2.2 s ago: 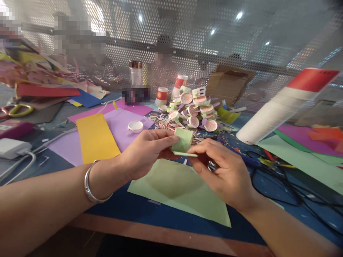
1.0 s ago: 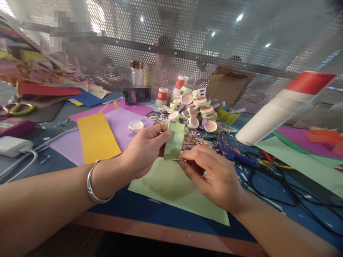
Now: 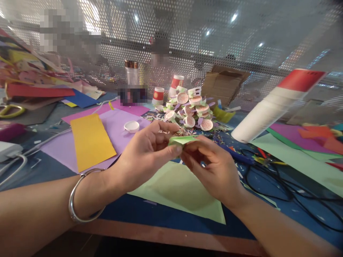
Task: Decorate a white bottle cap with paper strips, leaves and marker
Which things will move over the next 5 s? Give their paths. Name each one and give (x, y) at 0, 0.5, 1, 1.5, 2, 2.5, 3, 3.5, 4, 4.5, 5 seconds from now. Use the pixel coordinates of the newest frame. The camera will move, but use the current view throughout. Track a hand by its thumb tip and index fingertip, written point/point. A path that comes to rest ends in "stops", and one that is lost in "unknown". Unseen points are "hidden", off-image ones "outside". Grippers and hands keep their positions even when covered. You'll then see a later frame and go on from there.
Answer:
small light green paper strip: (182, 141) (180, 143) (180, 152) (180, 143) (180, 145) (181, 142) (180, 142) (182, 141) (177, 138) (179, 148) (173, 136)
left hand: (185, 145)/(180, 133) (184, 154)/(180, 116) (183, 154)/(178, 142) (181, 150)/(178, 154) (174, 157)/(176, 157) (183, 153)/(176, 155) (182, 153)/(170, 151) (181, 147)/(172, 150) (178, 142)/(168, 148) (175, 158)/(170, 162) (173, 143)/(171, 146)
right hand: (181, 153)/(185, 159) (182, 153)/(186, 155) (179, 153)/(186, 157) (176, 155)/(187, 161) (176, 153)/(186, 165) (182, 150)/(187, 161) (181, 151)/(186, 159) (182, 150)/(186, 158) (181, 155)/(185, 155) (186, 148)/(190, 152) (189, 151)/(191, 153)

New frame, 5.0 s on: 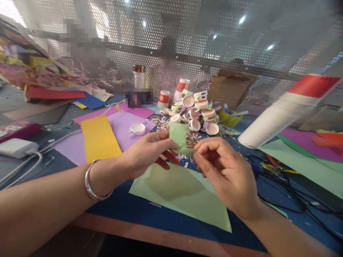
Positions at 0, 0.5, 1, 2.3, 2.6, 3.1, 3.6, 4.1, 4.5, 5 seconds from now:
small light green paper strip: (180, 139) (177, 147) (183, 153) (183, 158) (183, 160) (180, 145) (182, 149) (185, 149) (185, 153) (179, 147)
left hand: (179, 146)/(177, 150) (182, 143)/(178, 140) (183, 154)/(182, 152) (187, 161)/(184, 161) (187, 161)/(185, 161) (181, 145)/(172, 148) (184, 152)/(177, 149) (194, 156)/(181, 153) (192, 156)/(183, 156) (187, 150)/(180, 152)
right hand: (195, 155)/(197, 158) (187, 167)/(188, 168) (192, 154)/(196, 157) (191, 155)/(194, 156) (189, 155)/(191, 157) (193, 159)/(189, 153) (190, 157)/(189, 158) (191, 154)/(193, 159) (191, 155)/(191, 151) (198, 151)/(197, 154)

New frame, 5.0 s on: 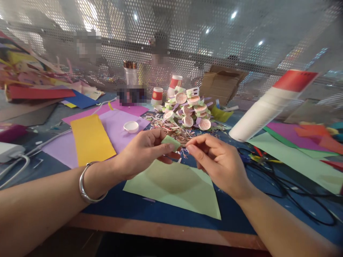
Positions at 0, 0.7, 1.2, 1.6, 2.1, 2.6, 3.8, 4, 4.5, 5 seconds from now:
small light green paper strip: (171, 143) (171, 145) (168, 139) (165, 137) (166, 138) (172, 141) (178, 148) (177, 149) (177, 152) (176, 149)
scissors with dark red handles: hidden (226, 177) (199, 154) (191, 156) (193, 155) (191, 152) (190, 157) stops
left hand: (178, 146)/(172, 148) (177, 147)/(172, 149) (165, 141)/(166, 140) (160, 138)/(164, 136) (160, 138)/(164, 136) (176, 140)/(174, 144) (185, 145)/(179, 153) (184, 147)/(178, 155) (179, 155)/(178, 156) (181, 151)/(176, 153)
right hand: (189, 146)/(188, 149) (221, 176)/(228, 185) (195, 147)/(193, 155) (187, 148)/(187, 155) (190, 148)/(188, 153) (188, 143)/(188, 152) (188, 149)/(193, 170) (187, 150)/(193, 170) (185, 151)/(193, 170) (187, 148)/(189, 168)

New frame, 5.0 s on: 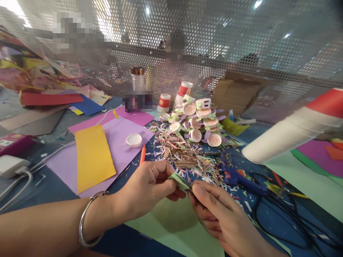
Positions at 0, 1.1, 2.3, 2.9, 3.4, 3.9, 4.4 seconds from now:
small light green paper strip: (179, 181) (179, 181) (172, 166) (173, 169) (176, 178) (175, 183) (178, 188)
left hand: (185, 186)/(179, 186) (185, 186)/(178, 185) (175, 166)/(179, 171) (179, 168)/(180, 174) (180, 180)/(178, 182) (175, 187)/(178, 188) (176, 189)/(179, 191)
right hand: (192, 184)/(193, 204) (190, 184)/(196, 206) (199, 180)/(198, 202) (198, 183)/(199, 206) (194, 184)/(198, 207) (192, 187)/(199, 209) (192, 187)/(198, 209)

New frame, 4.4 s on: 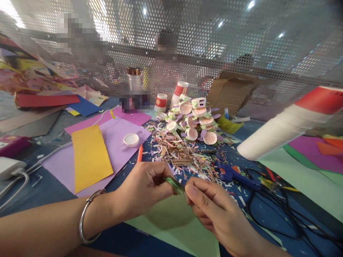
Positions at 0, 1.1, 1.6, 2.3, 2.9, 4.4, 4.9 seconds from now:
small light green paper strip: (174, 185) (173, 188) (180, 184) (173, 166) (169, 163) (168, 181) (167, 182)
scissors with dark red handles: (185, 190) (193, 190) (203, 186) (196, 176) (192, 181) (183, 192) (181, 192)
left hand: (172, 186)/(175, 188) (166, 196)/(172, 195) (183, 191)/(175, 184) (168, 165)/(166, 163) (164, 160)/(162, 159) (165, 186)/(168, 184) (164, 188)/(167, 186)
right hand: (187, 183)/(193, 204) (177, 191)/(180, 190) (188, 183)/(190, 192) (191, 177)/(185, 183) (195, 175)/(184, 190) (185, 186)/(188, 208) (182, 187)/(189, 210)

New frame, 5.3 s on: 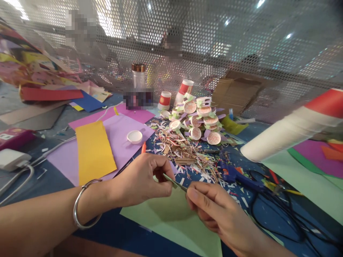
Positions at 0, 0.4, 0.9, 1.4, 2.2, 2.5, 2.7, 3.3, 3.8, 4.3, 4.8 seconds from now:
small light green paper strip: (171, 181) (172, 182) (176, 185) (173, 177) (175, 187) (176, 176) (180, 180) (182, 188) (181, 193) (182, 186) (183, 179)
scissors with dark red handles: (185, 189) (185, 190) (185, 191) (188, 188) (183, 191) (197, 176) (201, 185) (199, 183) (199, 189) (201, 185) (199, 186)
left hand: (168, 186)/(171, 184) (170, 189)/(172, 185) (173, 195)/(175, 189) (169, 182)/(171, 177) (173, 196)/(174, 190) (181, 186)/(174, 176) (188, 186)/(176, 180) (195, 198)/(178, 187) (186, 198)/(183, 199) (185, 191)/(178, 189) (188, 188)/(176, 183)
right hand: (186, 187)/(195, 210) (186, 188)/(195, 211) (186, 187)/(194, 212) (190, 184)/(196, 209) (183, 187)/(194, 212) (194, 178)/(196, 194) (186, 182)/(190, 187) (188, 188)/(188, 187) (183, 191)/(189, 191) (186, 185)/(188, 189) (186, 185)/(187, 189)

